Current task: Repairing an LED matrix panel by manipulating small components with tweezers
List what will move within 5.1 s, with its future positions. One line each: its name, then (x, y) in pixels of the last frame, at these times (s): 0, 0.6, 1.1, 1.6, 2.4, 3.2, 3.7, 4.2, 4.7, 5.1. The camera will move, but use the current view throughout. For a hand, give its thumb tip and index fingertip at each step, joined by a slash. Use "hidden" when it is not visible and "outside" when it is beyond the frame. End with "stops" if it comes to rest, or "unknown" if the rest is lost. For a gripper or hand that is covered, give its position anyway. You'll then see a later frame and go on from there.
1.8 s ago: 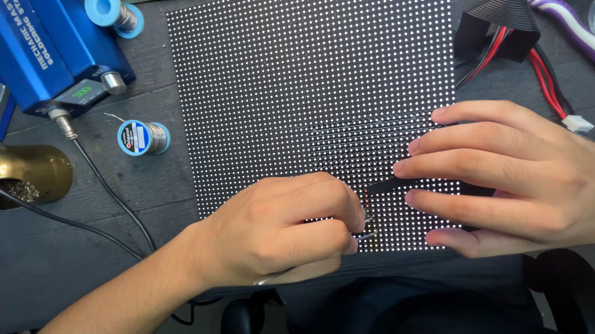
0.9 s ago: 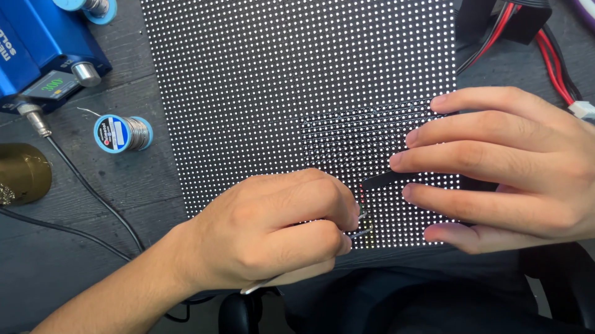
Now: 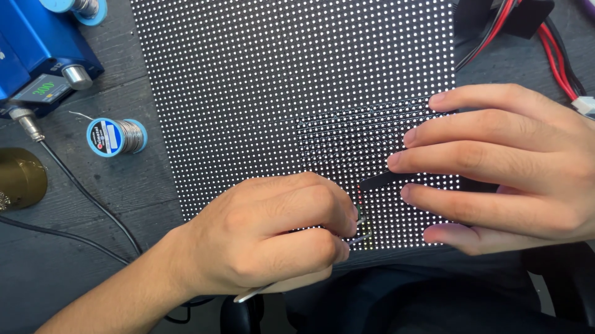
silver metal tweezers: (299, 269) (299, 265) (300, 267) (299, 264) (297, 265) (295, 262) (294, 261) (293, 262) stops
black ESD tweezers: (403, 175) (403, 175) (403, 175) (403, 175) (403, 175) (403, 175) (403, 175) (403, 175) (403, 175) (414, 168)
left hand: (347, 241)/(330, 246) (345, 237)/(326, 240) (349, 238)/(324, 242) (348, 237)/(325, 239) (347, 236)/(322, 241) (344, 234)/(320, 238) (343, 232)/(319, 240) (341, 231)/(316, 239) stops
right hand: (426, 239)/(411, 190) (427, 238)/(412, 189) (425, 240)/(410, 191) (420, 239)/(407, 192) (421, 239)/(404, 193) (422, 239)/(405, 192) (424, 238)/(402, 192) (421, 238)/(400, 191) (418, 213)/(397, 174) (417, 182)/(407, 152)

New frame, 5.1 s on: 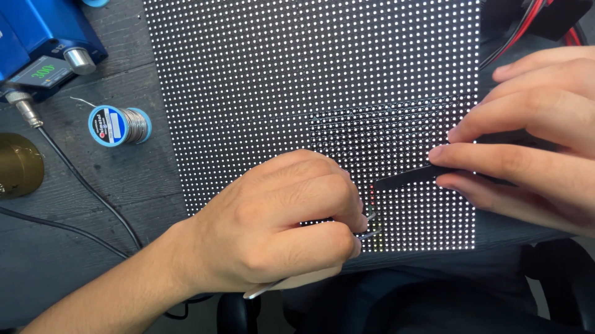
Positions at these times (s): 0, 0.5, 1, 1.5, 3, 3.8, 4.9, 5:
silver metal tweezers: (309, 264) (309, 265) (308, 265) (305, 265) (308, 267) (305, 279) stops
black ESD tweezers: (439, 170) (443, 161) (464, 136) (514, 172) (505, 193) (504, 185) (496, 187) (495, 188)
left hand: (363, 233)/(339, 237) (363, 235)/(335, 238) (361, 234)/(337, 238) (358, 227)/(335, 232) (361, 236)/(344, 237) (361, 243)/(340, 254) (356, 239)/(335, 257) (354, 242)/(338, 259)
right hand: (440, 184)/(430, 152) (448, 176)/(441, 144) (491, 146)/(465, 110) (520, 159)/(527, 154) (538, 210)/(493, 164) (526, 197)/(484, 156) (523, 205)/(483, 160) (522, 204)/(479, 160)

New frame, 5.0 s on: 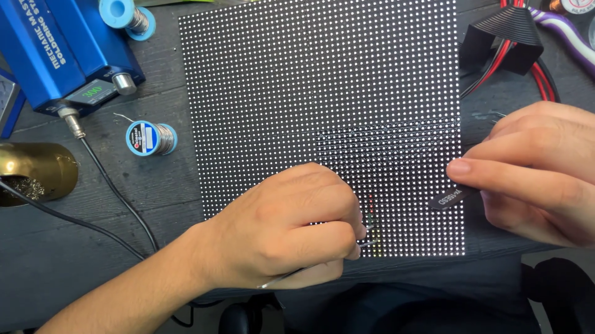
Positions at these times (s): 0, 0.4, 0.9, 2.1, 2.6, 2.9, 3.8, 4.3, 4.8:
silver metal tweezers: (314, 263) (315, 261) (318, 257) (319, 254) (319, 253) (318, 254) (318, 253) (312, 246) (317, 244)
black ESD tweezers: (469, 189) (468, 189) (465, 190) (462, 189) (460, 189) (461, 190) (461, 191) (460, 188) (460, 175)
left hand: (354, 231)/(341, 245) (358, 230)/(341, 241) (360, 235)/(353, 234) (362, 232)/(349, 233) (363, 231)/(348, 232) (359, 234)/(352, 232) (361, 227)/(343, 231) (350, 230)/(348, 236) (354, 231)/(350, 237)
right hand: (491, 203)/(456, 168) (487, 201)/(453, 165) (484, 195)/(449, 165) (483, 194)/(447, 166) (480, 193)/(447, 166) (481, 190)/(447, 166) (481, 191)/(449, 167) (479, 190)/(447, 163) (483, 185)/(448, 154)

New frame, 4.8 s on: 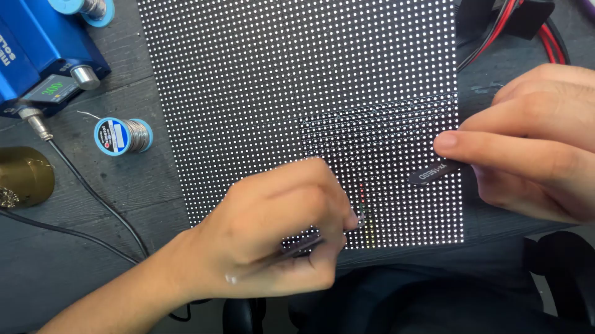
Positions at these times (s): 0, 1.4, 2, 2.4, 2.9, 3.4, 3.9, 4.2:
silver metal tweezers: (293, 251) (306, 258) (307, 257) (303, 252) (301, 253) (300, 261) stops
left hand: (335, 234)/(329, 243) (346, 222)/(324, 246) (344, 219)/(326, 242) (340, 209)/(321, 238) (340, 211)/(322, 241) (346, 216)/(321, 247) stops
right hand: (481, 174)/(441, 140) (477, 165)/(439, 141) (473, 163)/(439, 142) (475, 161)/(441, 142) (471, 161)/(437, 143) (473, 174)/(436, 144) stops

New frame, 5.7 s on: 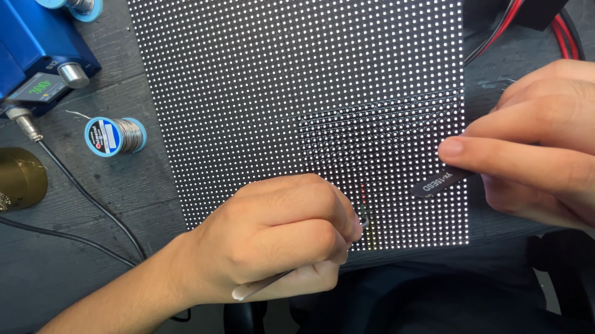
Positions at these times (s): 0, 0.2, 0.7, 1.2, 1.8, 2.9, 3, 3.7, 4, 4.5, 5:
left hand: (338, 221)/(318, 255) (339, 221)/(314, 255) (345, 230)/(321, 256) (349, 237)/(330, 259) (357, 246)/(334, 254) (353, 245)/(327, 253) (351, 244)/(326, 253) (353, 247)/(329, 253) (352, 248)/(337, 248) stops

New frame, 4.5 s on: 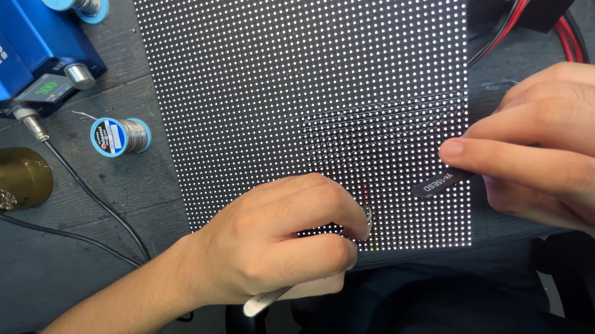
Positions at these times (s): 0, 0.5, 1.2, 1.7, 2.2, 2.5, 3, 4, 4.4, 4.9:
silver metal tweezers: (301, 276) (301, 276) (299, 274) (299, 274) (302, 276) (302, 271) (302, 260) (308, 216) (308, 221) (312, 215)
black ESD tweezers: (461, 174) (460, 174) (461, 174) (460, 174) (460, 174) (460, 174) (460, 175) (455, 163) (445, 155) (441, 154)
left hand: (355, 245)/(339, 248) (354, 245)/(339, 247) (353, 242)/(336, 249) (354, 242)/(337, 249) (357, 244)/(339, 250) (357, 238)/(340, 245) (355, 227)/(341, 244) (332, 205)/(346, 206) (337, 208)/(345, 213) (340, 209)/(350, 211)
right hand: (481, 175)/(442, 147) (480, 178)/(440, 147) (483, 180)/(443, 146) (480, 176)/(443, 146) (481, 173)/(441, 148) (479, 174)/(440, 145) (483, 177)/(439, 147) (475, 163)/(443, 136) (462, 147)/(433, 129) (463, 166)/(424, 130)

